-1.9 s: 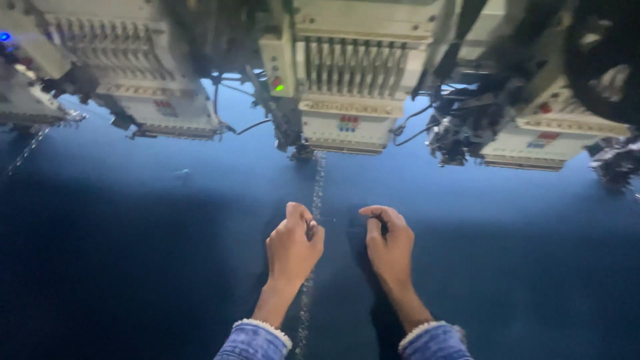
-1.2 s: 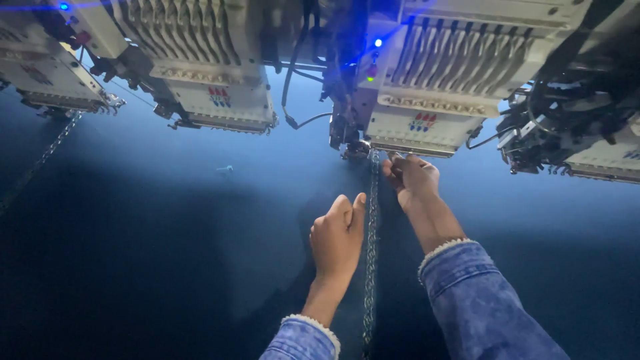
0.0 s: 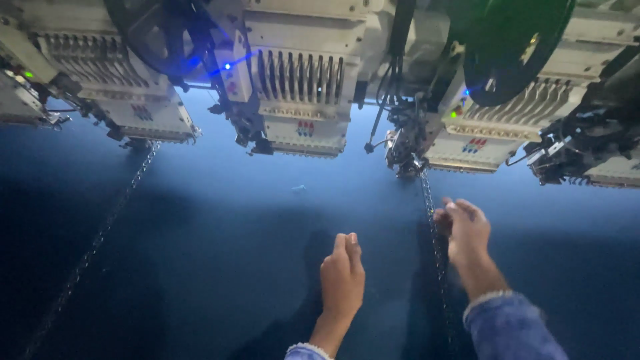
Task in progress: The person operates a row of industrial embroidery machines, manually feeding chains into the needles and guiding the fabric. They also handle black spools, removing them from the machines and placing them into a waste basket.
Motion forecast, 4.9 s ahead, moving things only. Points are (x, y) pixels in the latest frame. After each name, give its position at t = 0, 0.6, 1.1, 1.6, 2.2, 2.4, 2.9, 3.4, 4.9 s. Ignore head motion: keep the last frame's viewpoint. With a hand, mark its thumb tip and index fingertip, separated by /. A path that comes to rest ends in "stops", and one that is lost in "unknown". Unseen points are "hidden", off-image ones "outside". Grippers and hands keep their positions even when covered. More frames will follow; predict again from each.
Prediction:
left hand: (354, 240)/(356, 255) (420, 196)/(424, 198) (437, 204)/(446, 202) (463, 246)/(473, 258) (416, 237)/(429, 242) (416, 240)/(427, 244) (358, 255)/(368, 253) (339, 268)/(348, 263) (277, 315)/(275, 314)
right hand: (446, 206)/(454, 204) (440, 180)/(440, 179) (458, 264)/(439, 256) (461, 177)/(454, 179) (459, 169)/(464, 181) (456, 175)/(462, 183) (386, 254)/(376, 242) (411, 222)/(412, 213) (332, 315)/(320, 313)

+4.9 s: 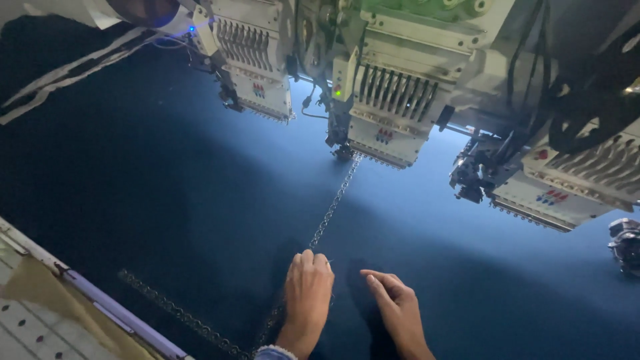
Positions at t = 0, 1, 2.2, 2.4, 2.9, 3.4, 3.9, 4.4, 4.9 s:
left hand: (324, 265)/(323, 264) (325, 187)/(327, 191) (328, 202)/(339, 199) (330, 202)/(338, 200) (322, 202)/(333, 199) (322, 199)/(333, 198) (334, 210)/(335, 221) (388, 327)/(371, 347) outside
right hand: (370, 276)/(360, 274) (373, 166)/(373, 166) (367, 148)/(364, 150) (364, 146)/(370, 147) (377, 184)/(383, 174) (362, 182)/(363, 179) (362, 226)/(358, 209) (399, 280)/(339, 281) outside

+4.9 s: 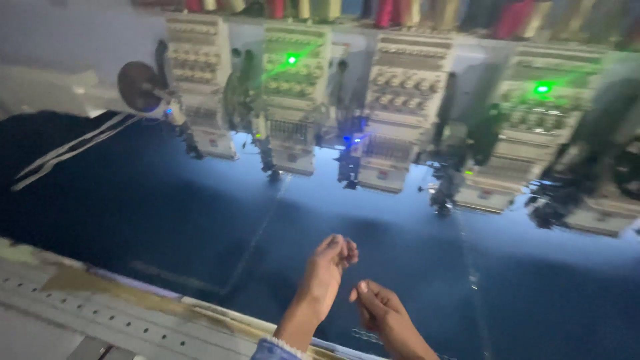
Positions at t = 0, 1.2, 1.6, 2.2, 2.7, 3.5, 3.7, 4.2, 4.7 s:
left hand: (345, 239)/(347, 252) outside outside unknown
right hand: (365, 280)/(355, 299) outside outside unknown

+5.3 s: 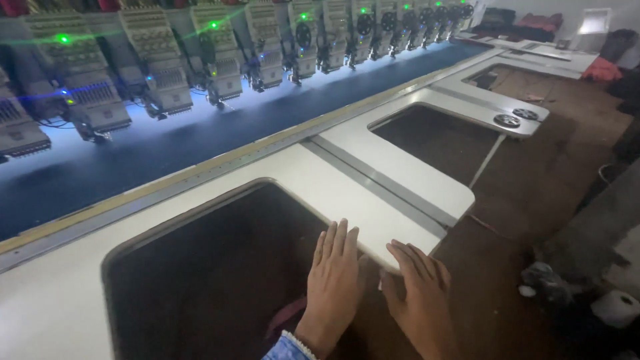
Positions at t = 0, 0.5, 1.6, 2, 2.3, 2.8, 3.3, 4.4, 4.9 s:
left hand: (362, 255)/(355, 230) (328, 212)/(314, 195) (157, 167)/(151, 164) (151, 166)/(151, 165) (155, 171)/(157, 170) (143, 149)/(148, 156) (124, 125)/(129, 126) (120, 219)/(118, 230) (104, 176)/(104, 175)
right hand: (383, 274)/(386, 250) (348, 216)/(342, 200) (183, 164)/(179, 160) (171, 157)/(168, 156) (169, 161)/(168, 161) (153, 155)/(147, 152) (136, 134)/(131, 132) (130, 196)/(123, 195) (120, 158)/(111, 160)

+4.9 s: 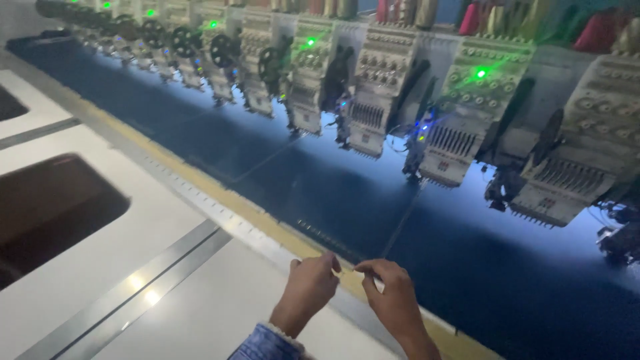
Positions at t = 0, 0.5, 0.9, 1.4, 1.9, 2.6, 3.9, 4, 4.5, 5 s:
left hand: (331, 277)/(335, 274) (398, 189)/(405, 192) (407, 139)/(412, 141) (409, 140)/(412, 145) (409, 139)/(411, 144) (415, 124)/(416, 124) (407, 159)/(407, 161) (405, 159)/(405, 161) (399, 166)/(397, 167) (405, 160)/(406, 159)
right hand: (364, 277)/(354, 269) (420, 206)/(414, 201) (419, 155)/(416, 150) (414, 140)/(414, 140) (415, 145)/(417, 145) (422, 140)/(421, 143) (414, 190)/(415, 183) stops

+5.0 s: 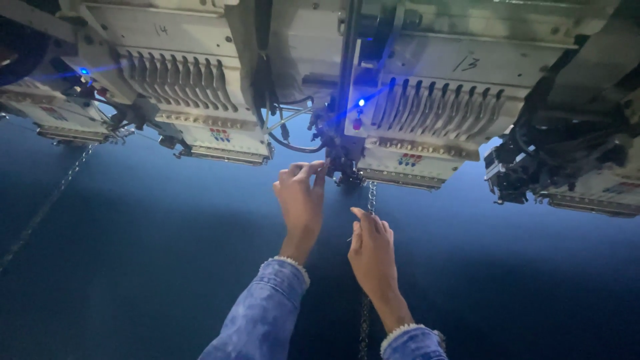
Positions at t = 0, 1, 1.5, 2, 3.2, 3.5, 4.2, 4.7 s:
left hand: (324, 169)/(324, 163) (311, 174)/(310, 166) (348, 222)/(354, 207) (407, 286)/(407, 275) (477, 290)/(477, 279) (448, 270)/(456, 267) (473, 271)/(468, 277) (498, 308)/(514, 300)
right hand: (360, 226)/(354, 209) (360, 230)/(357, 213) (370, 228)/(368, 215) (414, 278)/(420, 265) (529, 296)/(533, 282) (512, 287)/(528, 268) (502, 292)/(529, 267) (548, 347)/(552, 326)

